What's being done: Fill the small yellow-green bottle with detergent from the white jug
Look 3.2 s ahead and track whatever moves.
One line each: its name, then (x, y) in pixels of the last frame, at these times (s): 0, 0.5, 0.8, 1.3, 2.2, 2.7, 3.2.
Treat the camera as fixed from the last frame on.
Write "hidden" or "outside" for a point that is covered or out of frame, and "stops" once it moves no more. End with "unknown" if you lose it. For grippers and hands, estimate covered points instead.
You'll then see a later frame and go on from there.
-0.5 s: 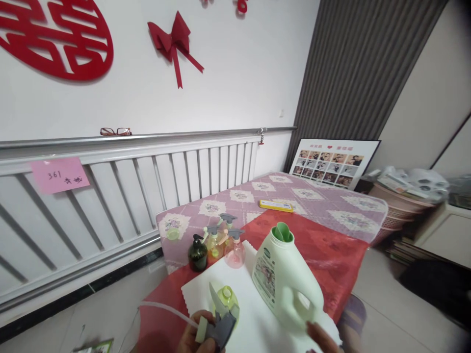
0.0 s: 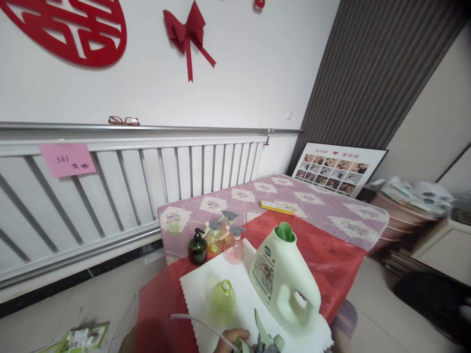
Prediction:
gray and green spray trigger head with tube: hidden (308, 286) (281, 268) (232, 259) (217, 274) (222, 274) (225, 277)

